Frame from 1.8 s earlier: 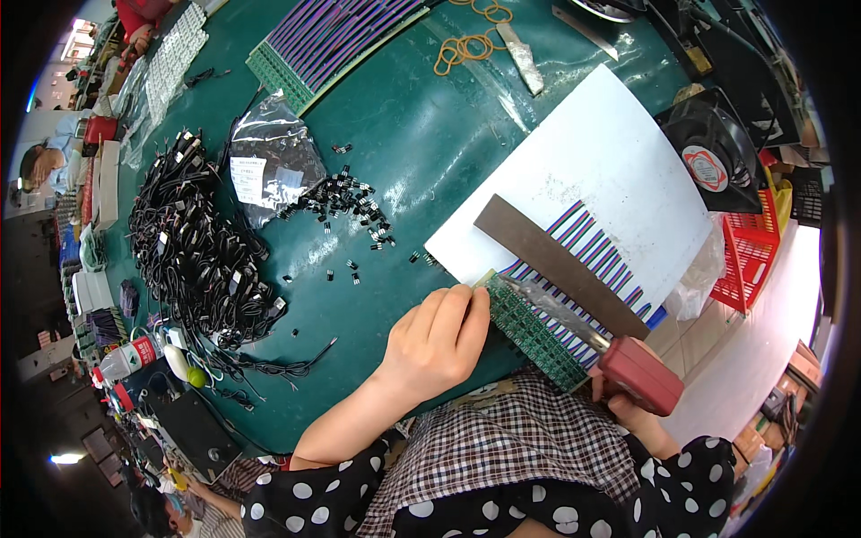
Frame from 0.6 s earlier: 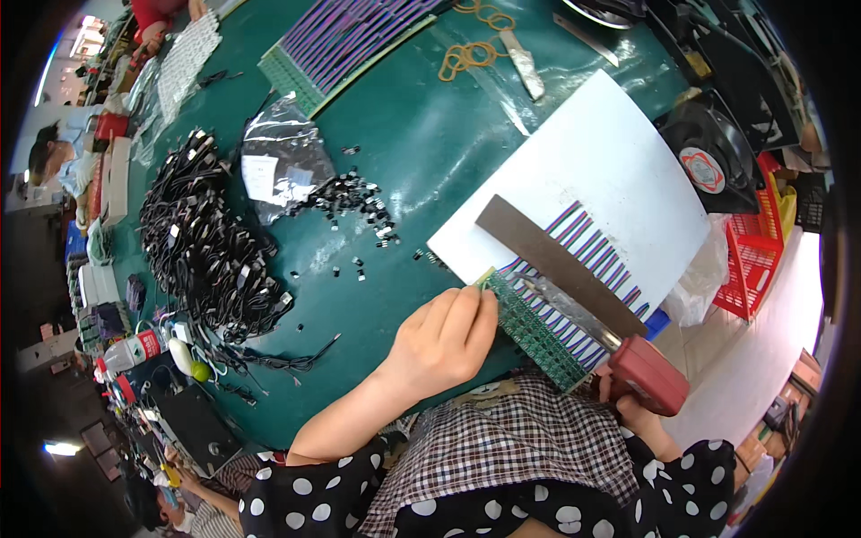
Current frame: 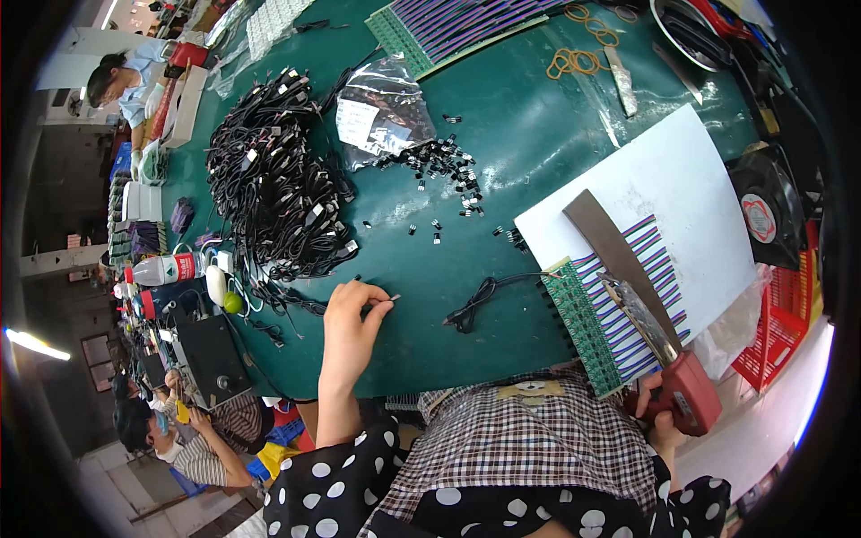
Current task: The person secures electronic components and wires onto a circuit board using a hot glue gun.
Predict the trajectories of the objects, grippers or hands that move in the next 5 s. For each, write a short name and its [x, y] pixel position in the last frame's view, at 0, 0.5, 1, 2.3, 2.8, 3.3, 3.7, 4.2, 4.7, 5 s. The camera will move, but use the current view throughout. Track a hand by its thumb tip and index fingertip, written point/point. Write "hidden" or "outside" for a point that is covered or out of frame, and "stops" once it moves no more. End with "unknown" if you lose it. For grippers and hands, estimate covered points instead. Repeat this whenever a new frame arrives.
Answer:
red soldering gun: [683, 381] [676, 389] [655, 390] [649, 395] [656, 397] [649, 399] [653, 396] stops
black USB cable: [316, 305] [556, 301] [471, 297] [477, 296] [477, 296] [476, 293] [477, 296] [476, 298] [469, 303] [464, 306]
left hand: [385, 309]/[380, 297] [527, 313]/[538, 302] [539, 303]/[552, 287] [538, 308]/[554, 289] [539, 308]/[555, 290] [537, 312]/[557, 292] [539, 309]/[556, 290] [539, 312]/[556, 293] [527, 297]/[541, 280] [529, 298]/[549, 279]
right hand: [661, 424]/[647, 375] [656, 429]/[661, 367] [618, 415]/[642, 370] [615, 427]/[639, 375] [623, 427]/[649, 373] [615, 420]/[638, 377] [615, 417]/[630, 389] [618, 416]/[638, 385] [621, 419]/[645, 371] [616, 413]/[641, 371]

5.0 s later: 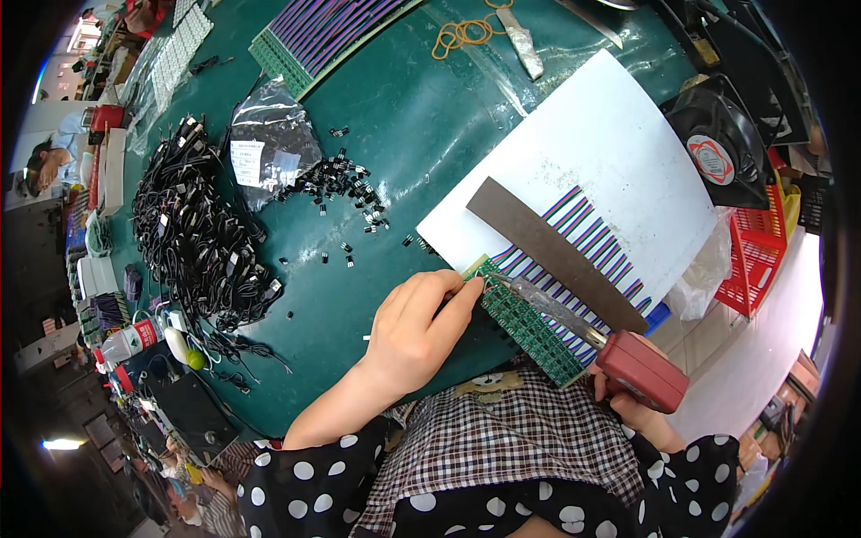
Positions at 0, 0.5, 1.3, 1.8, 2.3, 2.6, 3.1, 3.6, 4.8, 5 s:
red soldering gun: [628, 362] [627, 360] [667, 332] [663, 339] [644, 359] [635, 365] [630, 367] stops
black USB cable: hidden hidden hidden [315, 330] [484, 288] [484, 285] [484, 288] hidden hidden hidden
left hand: [458, 302]/[473, 280] [464, 304]/[477, 281] [298, 343]/[296, 319] [319, 339]/[316, 327] [477, 315]/[484, 304] stops
right hand: [590, 390]/[607, 343] [590, 389]/[608, 341] [648, 380]/[639, 333] [648, 389]/[630, 342] [615, 401]/[624, 336] [597, 394]/[618, 343] [603, 411]/[619, 340] [600, 413]/[613, 344] [607, 411]/[619, 345] [600, 413]/[612, 347]

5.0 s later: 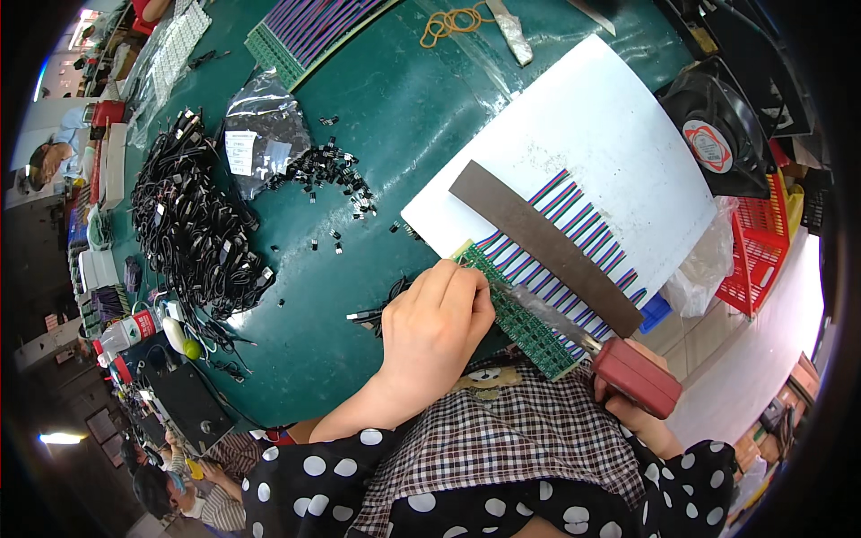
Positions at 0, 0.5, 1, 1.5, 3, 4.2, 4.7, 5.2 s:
red soldering gun: [623, 367] [673, 333] [653, 344] [657, 354] [634, 374] [665, 339] [665, 344] [654, 361]
black USB cable: hidden [202, 351] [219, 346] [359, 314] [481, 290] [407, 350] stops
black USB cable: hidden hidden hidden hidden hidden hidden [236, 320] [324, 332]
left hand: [471, 294]/[474, 289] [485, 296]/[480, 295] [245, 359]/[244, 339] [364, 319]/[363, 312] [465, 316]/[480, 297] [263, 314]/[255, 305] [261, 318]/[252, 315] [339, 320]/[338, 315]
right hand: [593, 411]/[607, 344] [648, 380]/[643, 323] [612, 390]/[590, 314] [641, 407]/[623, 347] [610, 414]/[622, 349] [651, 393]/[634, 340] [648, 395]/[637, 338] [638, 408]/[621, 349]

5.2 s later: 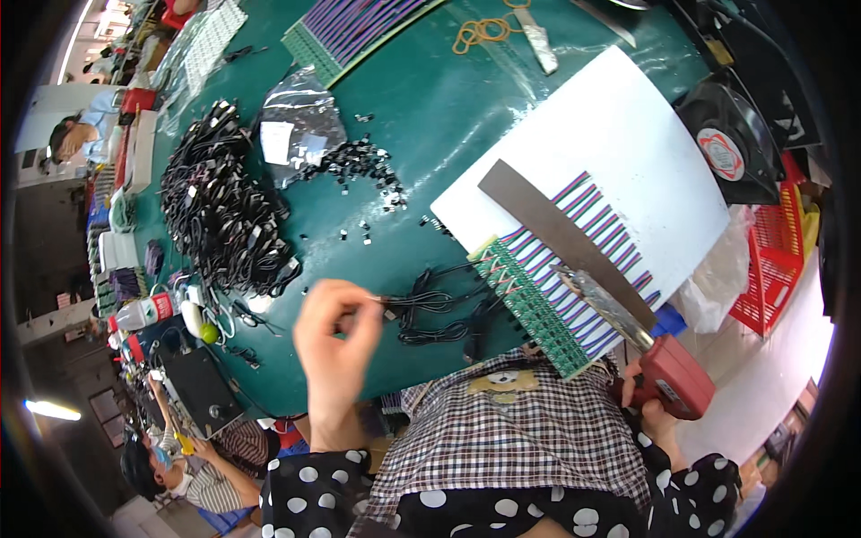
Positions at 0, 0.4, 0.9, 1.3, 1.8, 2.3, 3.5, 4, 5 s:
red soldering gun: [667, 366] [664, 373] [667, 367] [639, 343] [654, 347] [652, 378] [652, 383] [642, 387] [653, 380]
black USB cable: [350, 317] [508, 312] [540, 352] [559, 394] [476, 374] [491, 315] [490, 319] [507, 295] hidden
left hand: [365, 307]/[366, 302] [496, 323]/[503, 310] [511, 354]/[535, 336] [553, 403]/[560, 398] [515, 371]/[516, 372] [508, 303]/[504, 297] [505, 307]/[504, 299] [500, 316]/[511, 300] [490, 323]/[508, 298]
right hand: [649, 411]/[636, 354] [642, 419]/[646, 344] [620, 420]/[625, 363] [577, 406]/[589, 351] [595, 386]/[627, 327] [612, 415]/[623, 363] [611, 416]/[616, 393] [603, 413]/[616, 379] [610, 424]/[613, 384]

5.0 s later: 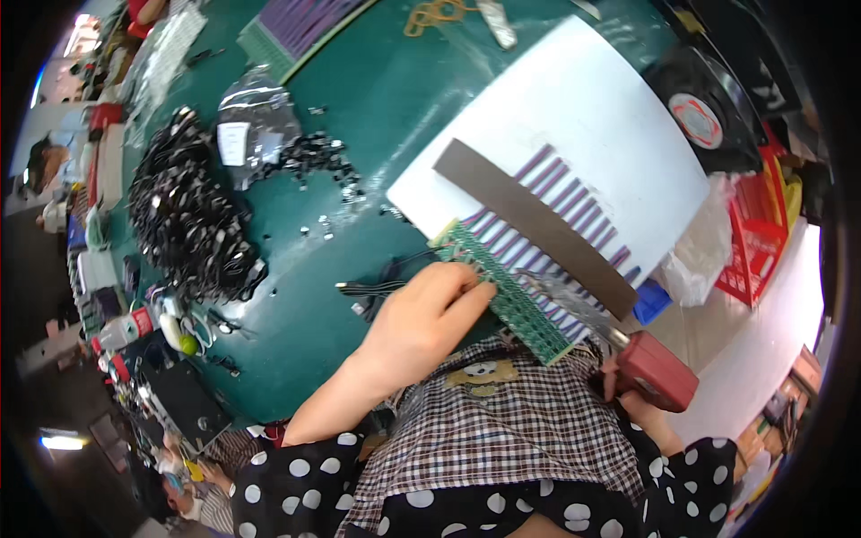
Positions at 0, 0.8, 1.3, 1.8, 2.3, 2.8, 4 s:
red soldering gun: [644, 362] [668, 345] [653, 366] [638, 374] stops
black USB cable: [225, 324] [290, 324] [507, 295] [507, 289] [507, 289] [509, 288] hidden
left hand: [470, 313]/[487, 285] [304, 318]/[301, 308] [485, 316]/[500, 300] [486, 314]/[501, 296] [484, 316]/[499, 296] [492, 318]/[499, 294] [500, 307]/[503, 297]
right hand: [603, 408]/[602, 368] [644, 395]/[632, 343] [631, 409]/[621, 364] [602, 410]/[614, 364] [599, 412]/[612, 366] [597, 414]/[619, 355] [607, 415]/[614, 361]

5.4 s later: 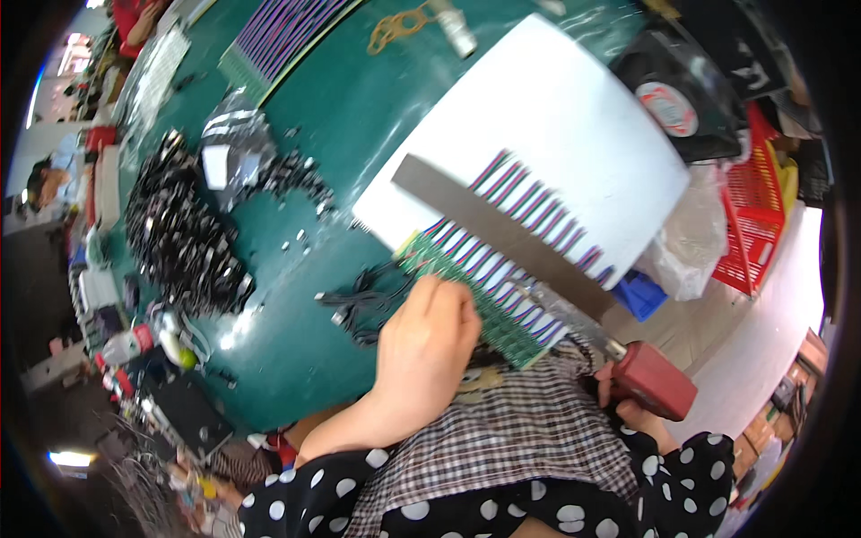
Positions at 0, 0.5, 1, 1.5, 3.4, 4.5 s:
red soldering gun: [643, 371] [798, 264] [790, 248] [783, 235] [623, 374] [654, 345]
black USB cable: hidden hidden hidden [213, 331] hidden [429, 318]
left hand: [458, 310]/[460, 305] [453, 308]/[446, 309] [321, 325]/[307, 316] [226, 338]/[222, 335] unknown
right hand: [611, 410]/[604, 383] [764, 273]/[763, 229] [742, 198]/[679, 31] [764, 240]/[764, 207] [593, 418]/[601, 370] [617, 366]/[609, 351]

